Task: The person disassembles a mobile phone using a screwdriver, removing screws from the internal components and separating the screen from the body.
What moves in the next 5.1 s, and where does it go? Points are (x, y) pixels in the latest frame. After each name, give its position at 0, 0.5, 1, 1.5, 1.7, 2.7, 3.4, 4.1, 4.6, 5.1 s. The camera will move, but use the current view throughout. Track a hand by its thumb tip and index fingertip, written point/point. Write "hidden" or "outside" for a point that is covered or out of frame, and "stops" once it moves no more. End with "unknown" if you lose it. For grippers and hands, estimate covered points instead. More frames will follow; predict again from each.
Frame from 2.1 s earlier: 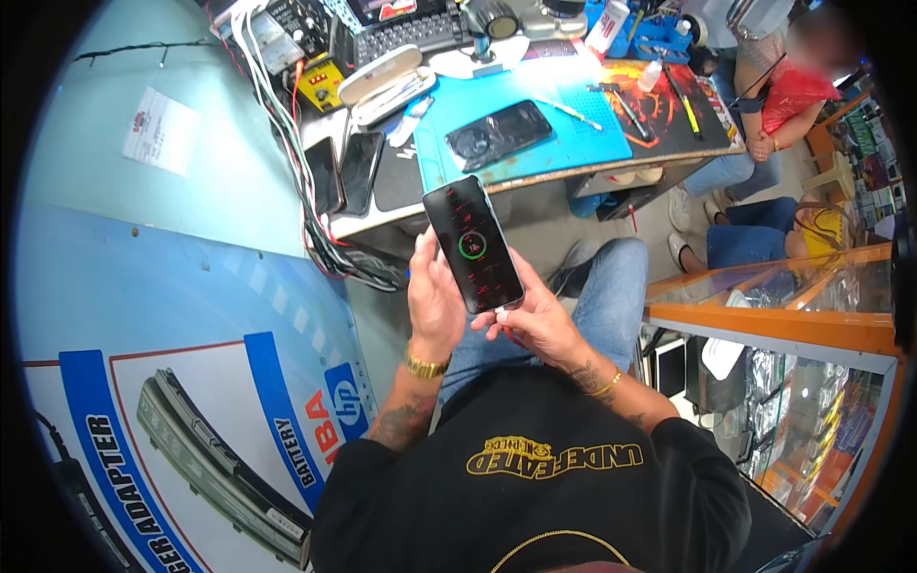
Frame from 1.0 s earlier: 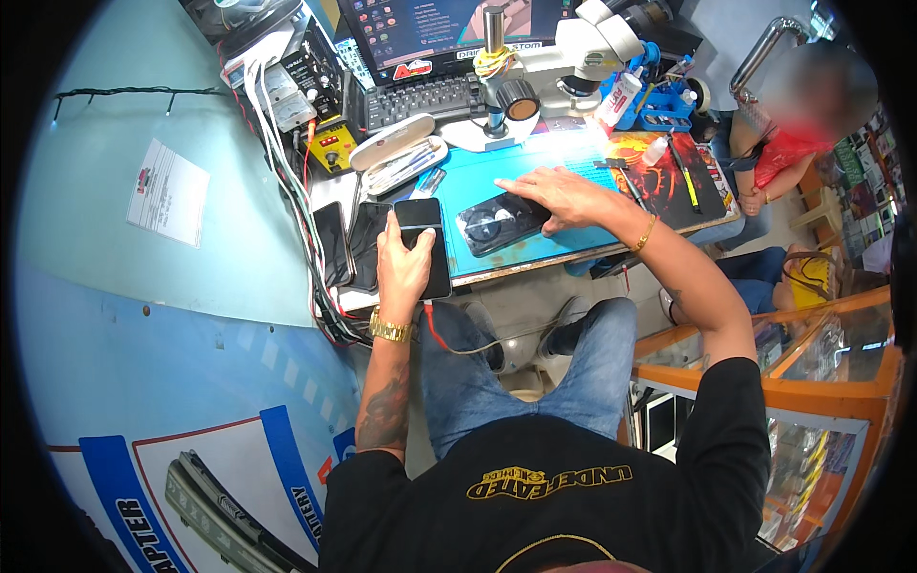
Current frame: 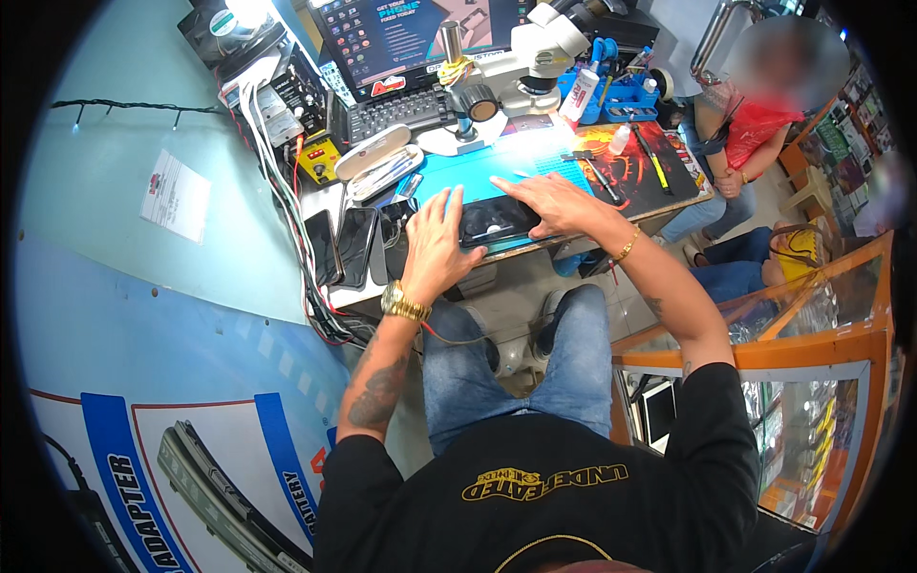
black phone with loose screen: (496, 221) (510, 217) (508, 222) (507, 220) (507, 222) (509, 217) (507, 213) (498, 220) (490, 204) (483, 202)
left hand: (474, 246)/(447, 185) (484, 247)/(484, 177) (483, 254)/(488, 188) (483, 248)/(493, 182) (479, 253)/(493, 185) (489, 246)/(497, 183) (492, 244)/(492, 187) (480, 200)/(475, 186) (471, 193)/(460, 174) (465, 190)/(448, 178)
right hand: (536, 234)/(494, 179) (559, 234)/(566, 178) (546, 241)/(557, 188) (544, 221)/(556, 177) (541, 218)/(551, 177) (547, 196)/(554, 173) (517, 276)/(515, 241) (552, 365)/(557, 332) (541, 340)/(545, 300) (500, 296)/(513, 295)

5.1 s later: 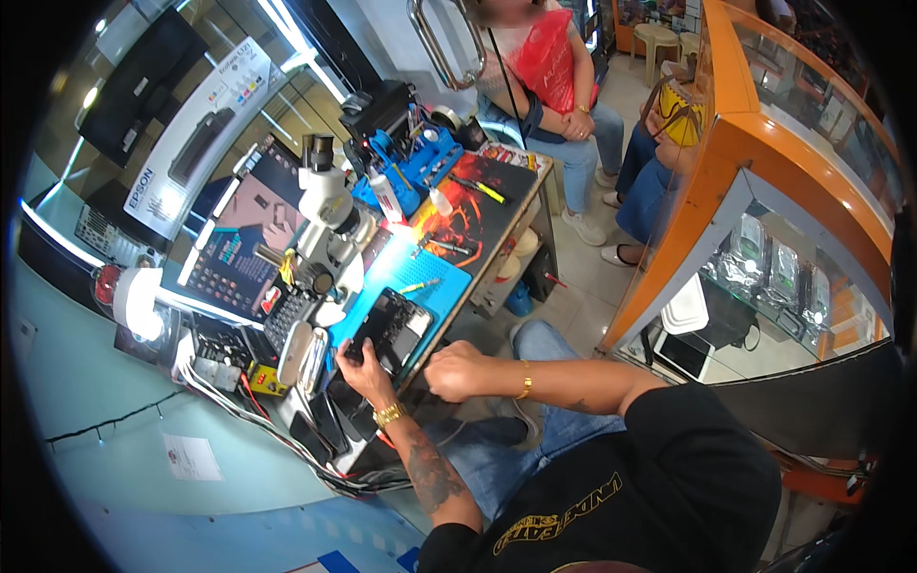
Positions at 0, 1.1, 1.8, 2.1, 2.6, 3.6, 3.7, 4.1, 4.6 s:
left hand: (366, 339)/(350, 340) (362, 352)/(342, 353) (371, 339)/(349, 338) (368, 339)/(349, 339) (372, 357)/(347, 353) (359, 357)/(339, 352) stops
right hand: (435, 398)/(448, 388) (410, 472)/(413, 463) (379, 450)/(358, 425) (457, 416)/(446, 412) (395, 398)/(407, 377) (526, 338)/(545, 299) (525, 337)/(543, 300) (524, 338)/(539, 300) (517, 339)/(530, 303)

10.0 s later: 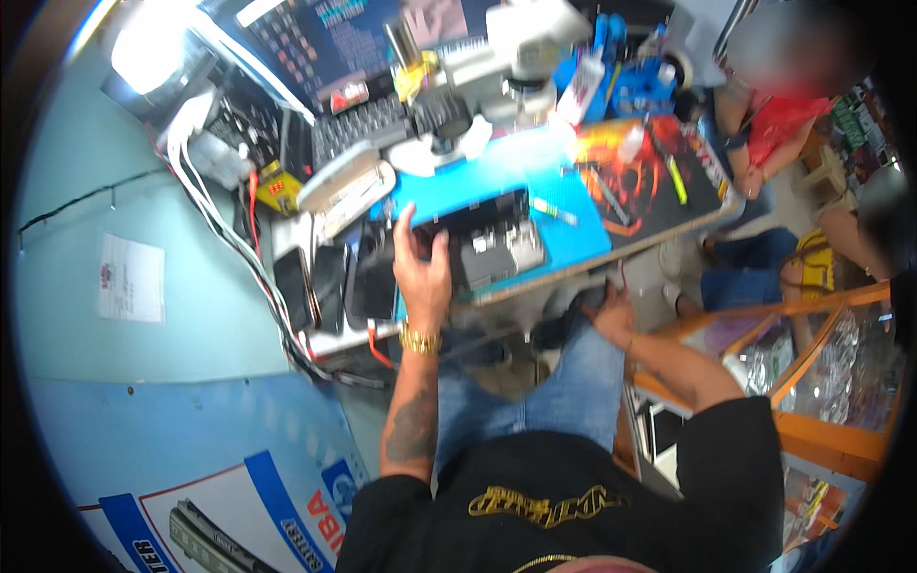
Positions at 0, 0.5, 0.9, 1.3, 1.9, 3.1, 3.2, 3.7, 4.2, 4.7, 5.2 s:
black phone with loose screen: (479, 242) (474, 246) (463, 236) (464, 229) (458, 233) (473, 240) stops
left hand: (441, 236)/(411, 207) (439, 238)/(410, 206) (426, 233)/(398, 203) (425, 228)/(400, 199) (422, 223)/(400, 200) (442, 234)/(421, 210) (441, 233)/(421, 210) (443, 234)/(417, 208) (437, 240)/(418, 215) stops
right hand: (580, 308)/(609, 280) (580, 308)/(612, 279) (564, 354)/(591, 316) (556, 311)/(587, 272) (564, 349)/(581, 315) (508, 260)/(494, 239) (508, 261)/(493, 240) (499, 269)/(483, 249) (501, 270)/(493, 248) (498, 282)/(490, 250) (524, 261)/(520, 238)

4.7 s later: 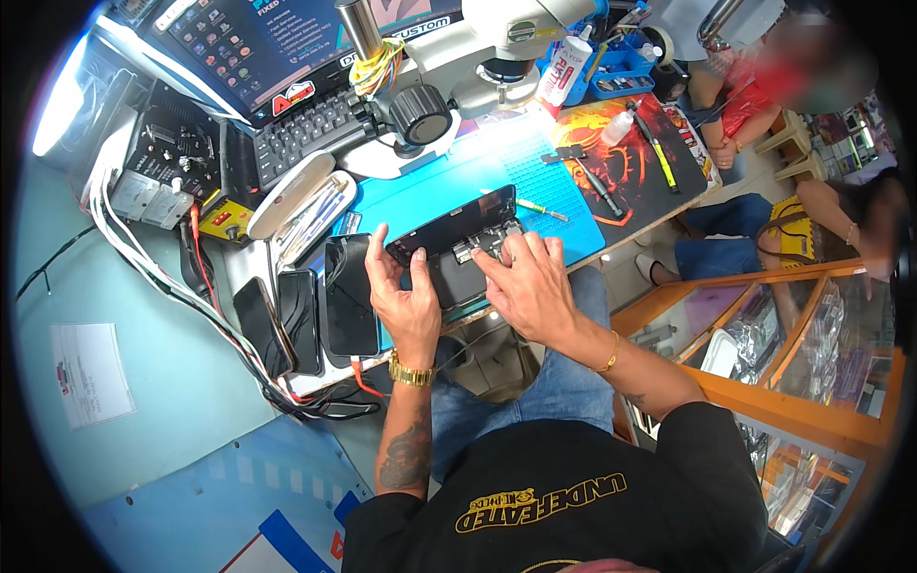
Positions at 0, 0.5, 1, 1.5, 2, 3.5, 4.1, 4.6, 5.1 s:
left hand: (417, 251)/(381, 224) (420, 252)/(386, 224) (416, 245)/(399, 227) (412, 248)/(402, 241) (410, 239)/(395, 224) (414, 240)/(398, 222) (412, 239)/(390, 220) (408, 236)/(393, 221) (417, 231)/(407, 219)
right hand: (491, 288)/(479, 255) (519, 265)/(513, 240) (515, 259)/(500, 241) (518, 264)/(503, 239) (513, 254)/(502, 233) (445, 302)/(463, 253) (491, 321)/(489, 284) (564, 283)/(560, 260) (587, 214)/(581, 200)

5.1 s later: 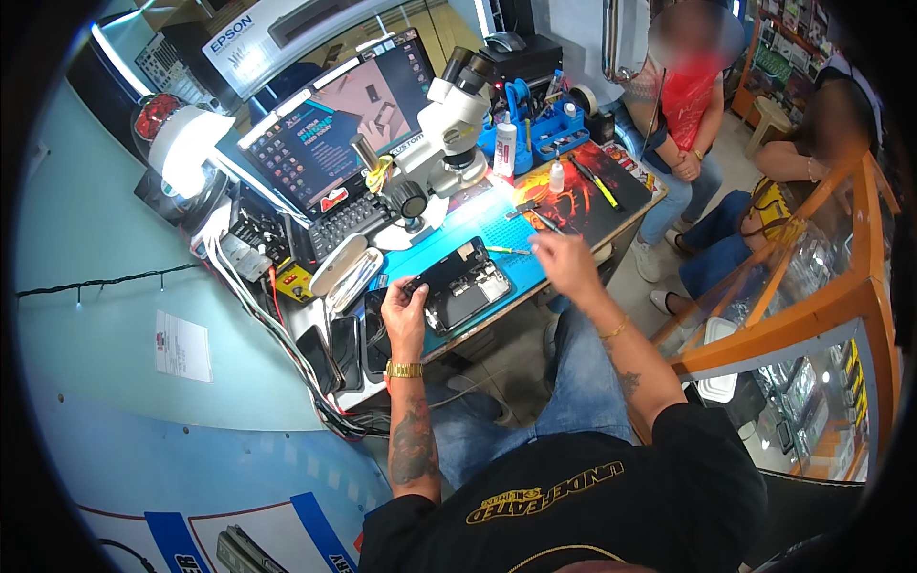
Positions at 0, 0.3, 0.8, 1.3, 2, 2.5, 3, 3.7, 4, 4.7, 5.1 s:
small flat metal pry tool: (521, 209) (521, 209) (512, 212) (514, 206) (500, 301) hidden hidden hidden hidden hidden hidden
right hand: (536, 245)/(531, 237) (480, 308)/(469, 295) (527, 219)/(522, 210) (527, 205)/(519, 198) (511, 311)/(500, 302) (483, 301)/(476, 290) (482, 291)/(478, 280) (479, 288)/(480, 284) (476, 287)/(483, 286) (496, 287)/(490, 273) (489, 293)/(487, 279)

